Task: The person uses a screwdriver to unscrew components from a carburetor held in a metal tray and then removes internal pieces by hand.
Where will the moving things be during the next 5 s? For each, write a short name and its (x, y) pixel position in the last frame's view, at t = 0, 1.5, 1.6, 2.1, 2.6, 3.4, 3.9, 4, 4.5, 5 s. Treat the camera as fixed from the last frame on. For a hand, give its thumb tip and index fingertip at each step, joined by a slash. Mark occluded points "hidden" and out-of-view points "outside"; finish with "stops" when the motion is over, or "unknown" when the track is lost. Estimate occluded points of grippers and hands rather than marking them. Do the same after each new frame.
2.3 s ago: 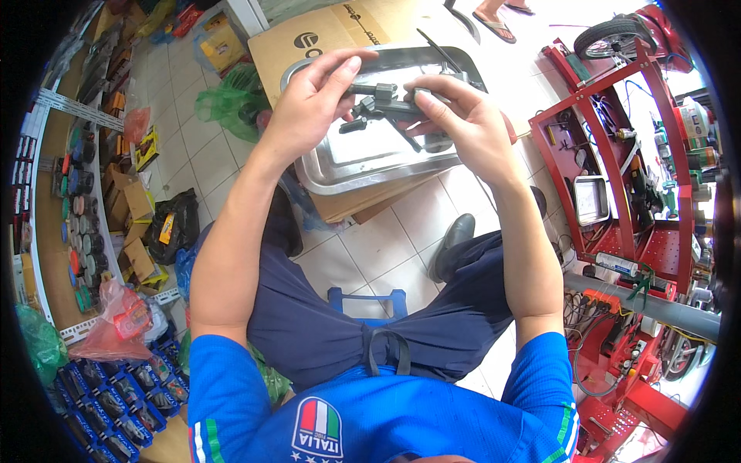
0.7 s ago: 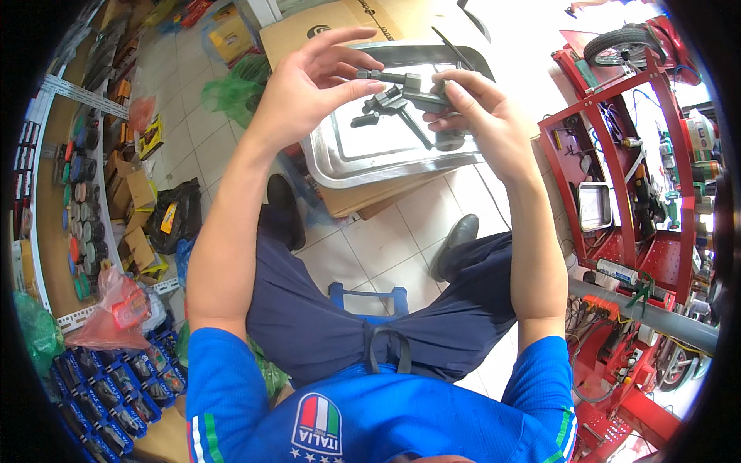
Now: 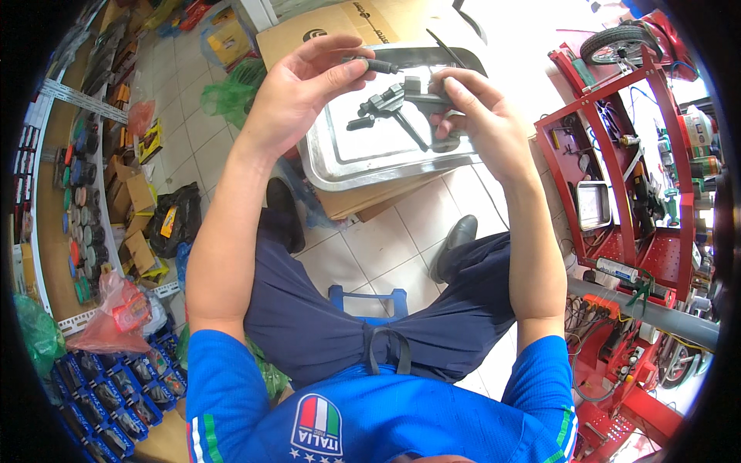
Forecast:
dark U-shaped metal tool body: (425, 98) (386, 149) stops
black threaded hex bolt assembly: (375, 65) (384, 72) (385, 75) (393, 80) (394, 81) (391, 80) (397, 87) (396, 86) (399, 90) (390, 97)
left hand: (350, 67)/(360, 38) (368, 79)/(372, 47) (369, 81)/(373, 49) (372, 86)/(376, 54) (376, 87)/(379, 54) (381, 91)/(380, 51) (383, 94)/(385, 74) (383, 92)/(384, 76) (374, 94)/(377, 63) (370, 79)/(389, 69)
right hand: (449, 82)/(430, 79) (432, 82)/(426, 76) (428, 83)/(422, 78) (424, 84)/(420, 82) (425, 84)/(420, 84) (421, 90)/(403, 86) (417, 89)/(404, 87) (416, 90)/(405, 85) (406, 102)/(406, 84) (398, 109)/(399, 88)

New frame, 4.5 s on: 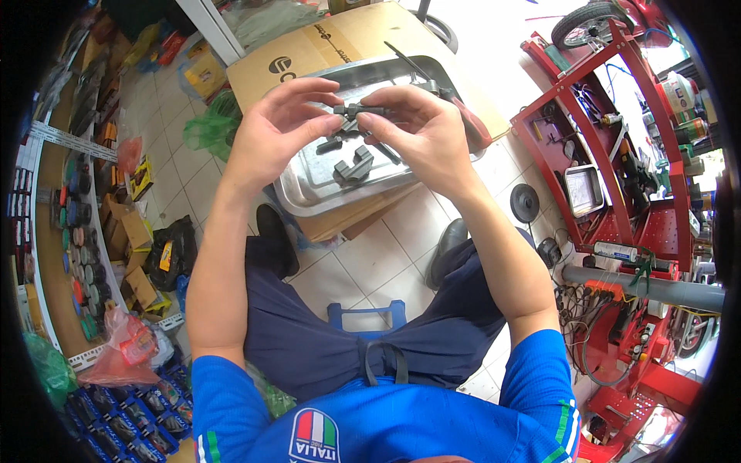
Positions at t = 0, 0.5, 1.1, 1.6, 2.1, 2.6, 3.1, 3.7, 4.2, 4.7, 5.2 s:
left hand: (333, 118)/(334, 86) (327, 104)/(346, 90) (330, 112)/(341, 82) (330, 102)/(339, 84) (332, 115)/(341, 83) (341, 120)/(339, 81) (336, 108)/(340, 86) (337, 113)/(340, 88) (338, 119)/(338, 91) stops

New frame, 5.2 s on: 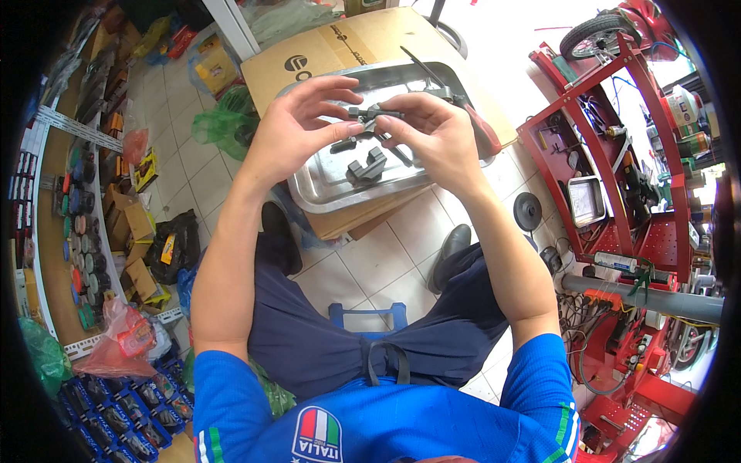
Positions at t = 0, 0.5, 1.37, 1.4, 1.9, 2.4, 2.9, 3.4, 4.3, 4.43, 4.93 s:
left hand: (355, 119)/(356, 83) (352, 113)/(357, 89) (348, 107)/(358, 90) (352, 109)/(358, 89) (346, 107)/(354, 96) (347, 109)/(354, 95) (348, 107)/(355, 96) (352, 117)/(353, 85) (352, 115)/(352, 83) (349, 106)/(354, 84) (341, 96)/(354, 94)
right hand: (382, 121)/(380, 108) (379, 125)/(377, 110) (381, 124)/(378, 110) (382, 123)/(380, 110) (405, 100)/(376, 95) (398, 104)/(378, 96) (384, 121)/(379, 113) (391, 115)/(386, 107) stops

